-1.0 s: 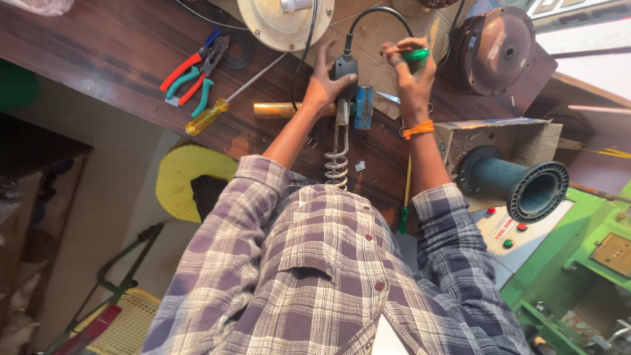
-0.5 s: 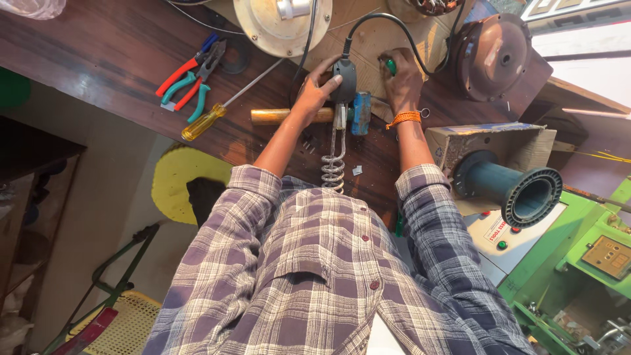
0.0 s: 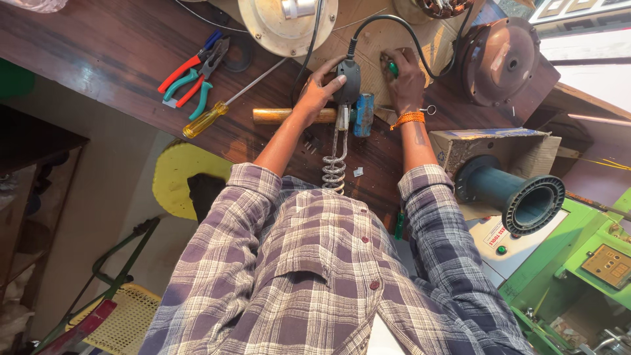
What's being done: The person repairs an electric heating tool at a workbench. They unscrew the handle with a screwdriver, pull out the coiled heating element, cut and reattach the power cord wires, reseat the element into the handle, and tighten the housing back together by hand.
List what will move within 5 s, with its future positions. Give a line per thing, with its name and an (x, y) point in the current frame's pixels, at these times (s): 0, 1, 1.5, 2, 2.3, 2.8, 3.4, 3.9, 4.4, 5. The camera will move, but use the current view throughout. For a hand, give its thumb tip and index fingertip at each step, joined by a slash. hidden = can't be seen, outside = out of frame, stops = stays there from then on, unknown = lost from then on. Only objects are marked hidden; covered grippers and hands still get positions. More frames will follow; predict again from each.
green-handled screwdriver: (392, 68) (370, 62) (361, 48) (392, 61) (381, 68) (376, 78) (374, 81) (358, 74) (361, 68) (351, 71)
left hand: (345, 78)/(345, 55) (353, 78)/(333, 38) (355, 78)/(338, 37) (345, 66)/(354, 59) (342, 64)/(349, 62) (341, 64)/(350, 67) (343, 65)/(350, 66) (347, 72)/(351, 63) (357, 75)/(354, 55) (358, 75)/(350, 55)
right hand: (384, 62)/(385, 51) (354, 65)/(353, 59) (352, 59)/(363, 47) (381, 63)/(413, 32) (364, 62)/(386, 57) (363, 66)/(376, 69) (361, 73)/(369, 74) (358, 78)/(353, 63) (350, 69)/(353, 54) (347, 70)/(348, 53)

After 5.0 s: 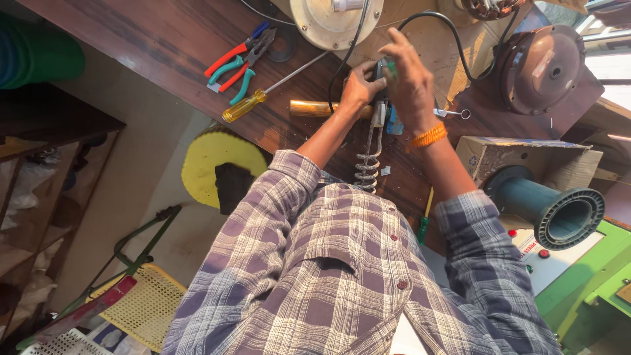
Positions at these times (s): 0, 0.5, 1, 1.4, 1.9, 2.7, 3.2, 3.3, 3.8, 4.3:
green-handled screwdriver: (390, 69) (391, 63) (399, 64) (390, 67) (385, 63) (411, 85) (414, 71) (416, 73) (417, 67) (432, 72)
right hand: (386, 68)/(389, 50) (383, 63)/(390, 47) (385, 63)/(394, 49) (390, 73)/(388, 51) (384, 70)/(387, 48) (408, 83)/(415, 75) (403, 69)/(415, 57) (417, 70)/(427, 58) (424, 54)/(439, 45) (429, 62)/(470, 37)

